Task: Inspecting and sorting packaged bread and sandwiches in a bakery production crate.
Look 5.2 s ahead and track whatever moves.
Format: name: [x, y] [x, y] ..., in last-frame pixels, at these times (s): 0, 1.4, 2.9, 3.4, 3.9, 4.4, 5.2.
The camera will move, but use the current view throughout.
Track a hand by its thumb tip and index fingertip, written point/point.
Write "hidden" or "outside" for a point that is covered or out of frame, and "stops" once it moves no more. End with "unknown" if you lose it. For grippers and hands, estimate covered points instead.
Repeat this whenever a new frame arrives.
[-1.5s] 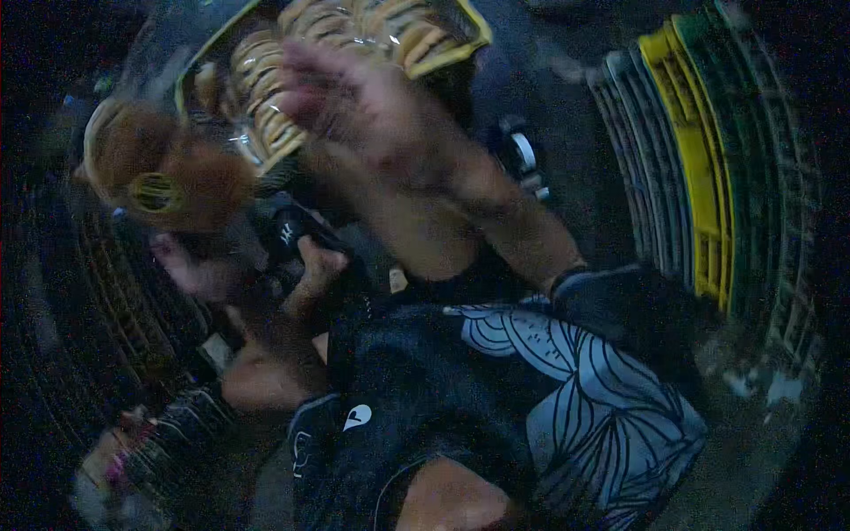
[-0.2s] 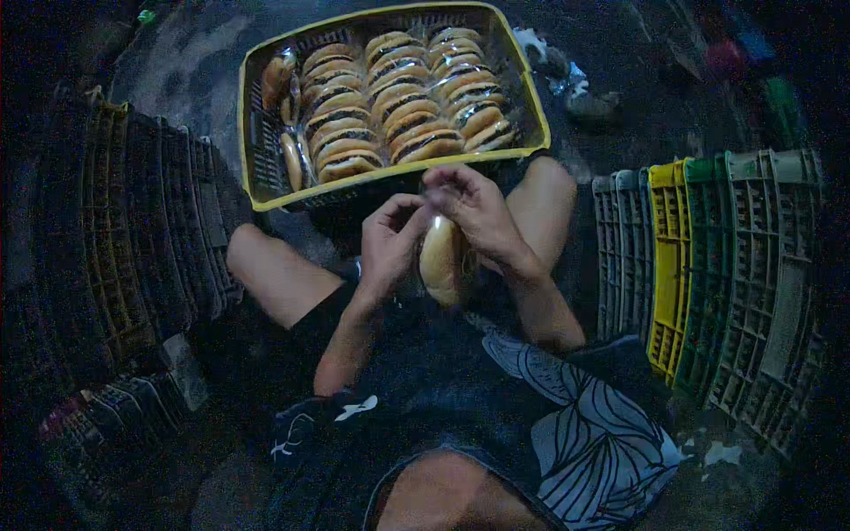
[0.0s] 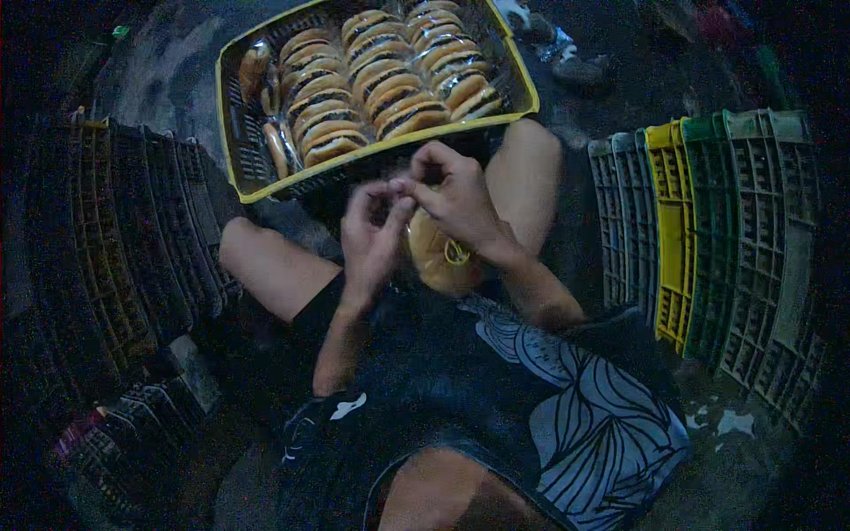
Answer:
wrapped filled bun with yellow sticker: [442, 252] [446, 217] hidden [278, 155] stops
wrapped filled bun with yellow sticker: hidden hidden [320, 162] [421, 259] [424, 255] [447, 272] [503, 220]
left hand: [405, 198]/[393, 189] [425, 202]/[420, 195] [287, 195]/[275, 169] [398, 253]/[408, 191] [381, 223]/[357, 194] [392, 218]/[367, 204] [478, 212]/[472, 202]
right hand: [399, 187]/[411, 174] [574, 234]/[575, 228] [357, 149]/[350, 134] [458, 207]/[444, 221] [408, 203]/[398, 189] [404, 213]/[400, 196] [509, 209]/[542, 177]

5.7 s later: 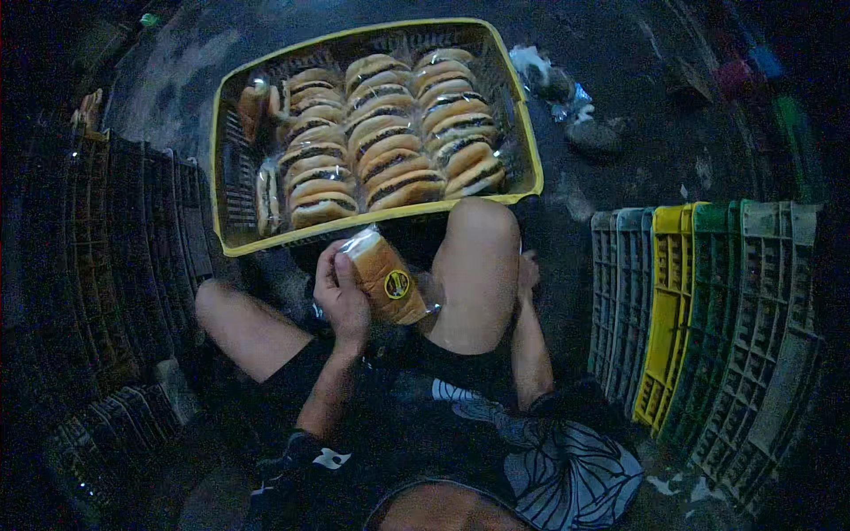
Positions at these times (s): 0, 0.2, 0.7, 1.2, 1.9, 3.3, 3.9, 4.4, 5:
wrapped filled bun with yellow sticker: [385, 276] [384, 283] [392, 286] [319, 258] [286, 200] [278, 200] stops
wrapped filled bun with yellow sticker: [252, 109] [252, 109] [252, 109] [252, 109] [259, 108] [388, 345] [351, 399] [395, 384] [409, 365]
left hand: [340, 256]/[347, 247] [339, 262]/[346, 253] [365, 300]/[354, 273] [284, 267]/[289, 254] [273, 130]/[254, 112] [292, 340]/[315, 293] [325, 395]/[342, 352] [357, 339]/[338, 315] [400, 354]/[401, 341]
right hand: [506, 226]/[523, 216] [534, 267]/[546, 256] [433, 315]/[421, 302] [299, 268]/[303, 244] [277, 226]/[292, 188] [429, 300]/[423, 315] [372, 363]/[369, 327] [368, 333]/[369, 319] [407, 362]/[417, 342]

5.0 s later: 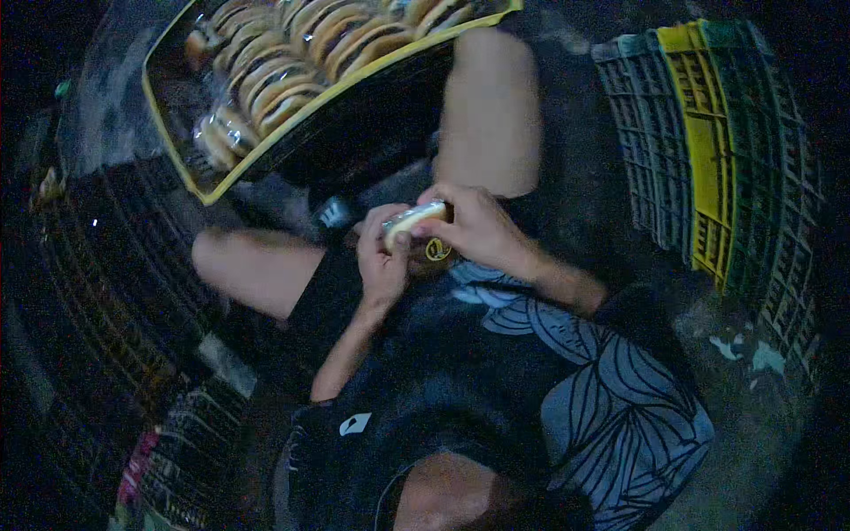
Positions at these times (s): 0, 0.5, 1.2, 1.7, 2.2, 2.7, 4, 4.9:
wrapped filled bun with yellow sticker: [420, 232] [409, 169] [321, 122] [226, 90] [176, 79] stops
wrapped filled bun with yellow sticker: [201, 49] [201, 49] [201, 49] [195, 52] [239, 50] [389, 170] [377, 241] [384, 178]
left hand: [403, 221]/[403, 208] [361, 153]/[373, 150] [272, 140]/[267, 126] [160, 58]/[153, 79] [246, 114]/[187, 117] [332, 237]/[308, 157] [343, 230]/[341, 226] [321, 162]/[329, 152]
right hand: [418, 230]/[425, 206] [497, 96]/[506, 89] [299, 116]/[301, 116] [279, 104]/[286, 82] [259, 39]/[246, 55] [390, 154]/[390, 158] [363, 229]/[348, 212] [535, 139]/[540, 140]

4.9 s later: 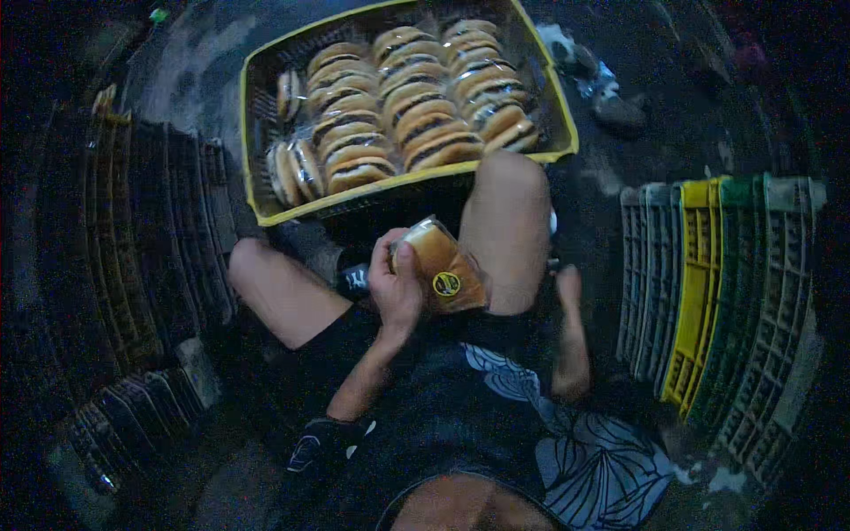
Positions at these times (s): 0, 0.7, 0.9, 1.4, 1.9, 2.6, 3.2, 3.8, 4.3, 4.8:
wrapped filled bun with yellow sticker: [441, 268] [435, 221] [380, 189] [287, 94] stops
wrapped filled bun with yellow sticker: [360, 171] [360, 171] [369, 170] [382, 168] [424, 192] [436, 302] [445, 314] [432, 320] [492, 252] [426, 247]
left hand: [414, 243]/[414, 234] [380, 217]/[376, 196] [320, 155]/[321, 152] [376, 164]/[373, 135] [383, 247]/[379, 223] [421, 302]/[415, 234] [417, 275]/[420, 274] [426, 293]/[433, 295] [470, 221]/[473, 219] [388, 227]/[393, 222]
right hand: [559, 264]/[563, 266] [409, 205]/[409, 198] [365, 190]/[375, 179] [493, 136]/[483, 122] [461, 221]/[456, 199] [450, 251]/[436, 269] [429, 282]/[426, 268] [444, 310]/[439, 291] [568, 219]/[575, 219] [571, 258]/[574, 261]

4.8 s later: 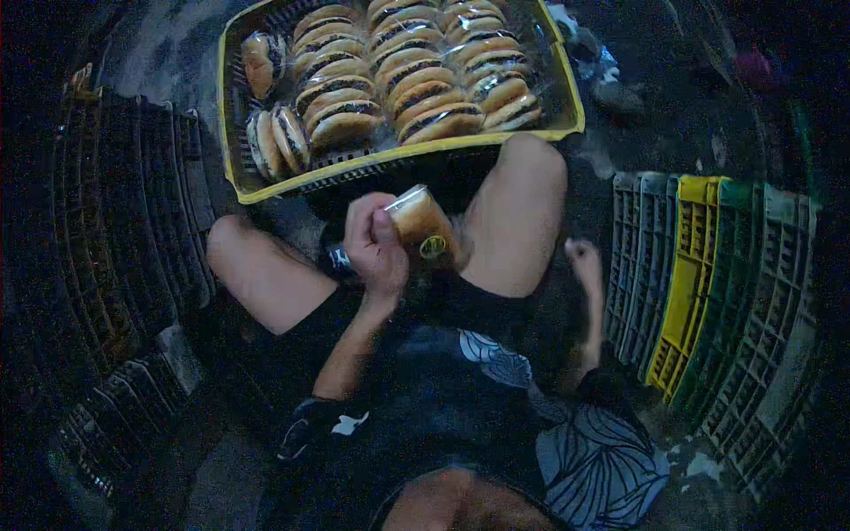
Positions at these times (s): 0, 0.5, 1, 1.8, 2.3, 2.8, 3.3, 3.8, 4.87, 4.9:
wrapped filled bun with yellow sticker: [424, 230] [429, 226] [353, 155] [359, 148] stops
wrapped filled bun with yellow sticker: [345, 125] [345, 125] [345, 125] [402, 249] [411, 305] [424, 303] [420, 289] [475, 297] [450, 262] [448, 256]
left hand: [384, 208]/[388, 201] [393, 224]/[397, 201] [384, 141]/[367, 126] [394, 280]/[374, 218] [398, 291]/[400, 213] [409, 238]/[415, 216] [402, 263]/[398, 248] [477, 299]/[466, 272] [456, 277]/[437, 236] [446, 277]/[427, 235]
right hand: [566, 245]/[568, 248] [416, 213]/[412, 202] [379, 82]/[382, 59] [446, 222]/[443, 202] [428, 247]/[408, 254] [426, 248]/[418, 228] [417, 268]/[413, 248] [471, 292]/[483, 259] [463, 238]/[453, 211] [446, 225]/[440, 201]

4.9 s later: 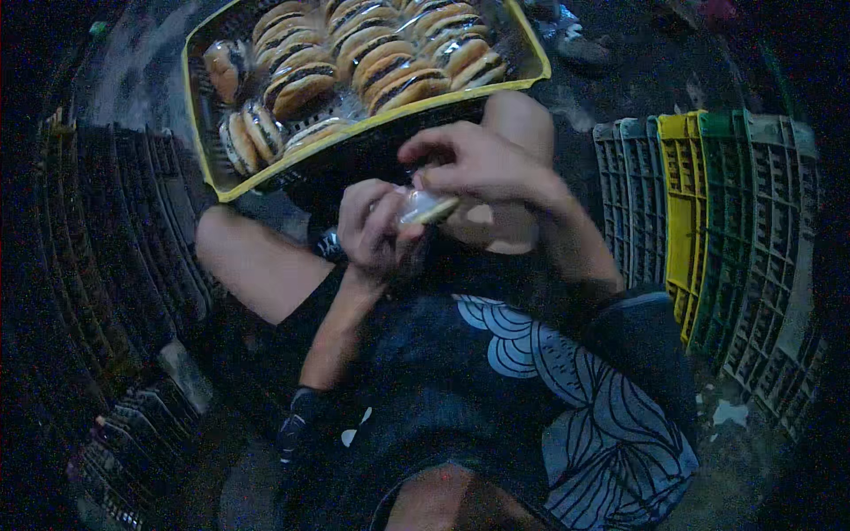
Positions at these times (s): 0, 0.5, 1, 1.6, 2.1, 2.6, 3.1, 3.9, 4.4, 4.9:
wrapped filled bun with yellow sticker: [426, 211] [326, 110] [338, 115] [314, 108] stops
wrapped filled bun with yellow sticker: [300, 89] [300, 89] [308, 82] [359, 217] [393, 286] [382, 262] [405, 247] [433, 248] [414, 210] [427, 190]
left hand: [426, 228]/[399, 190] [278, 90]/[292, 90] [339, 119]/[329, 98] [362, 236]/[300, 177] [374, 286]/[372, 210] [371, 250]/[338, 196] [370, 200]/[367, 192] [430, 235]/[428, 225] [364, 186]/[376, 191] [434, 182]/[405, 161]
right hand: [418, 181]/[409, 162] [364, 126]/[374, 119] [330, 66]/[325, 55] [393, 186]/[388, 171] [419, 186]/[402, 209] [417, 218]/[391, 163] [380, 199]/[382, 171] [434, 248]/[445, 224] [534, 201]/[536, 202] [459, 171]/[435, 157]

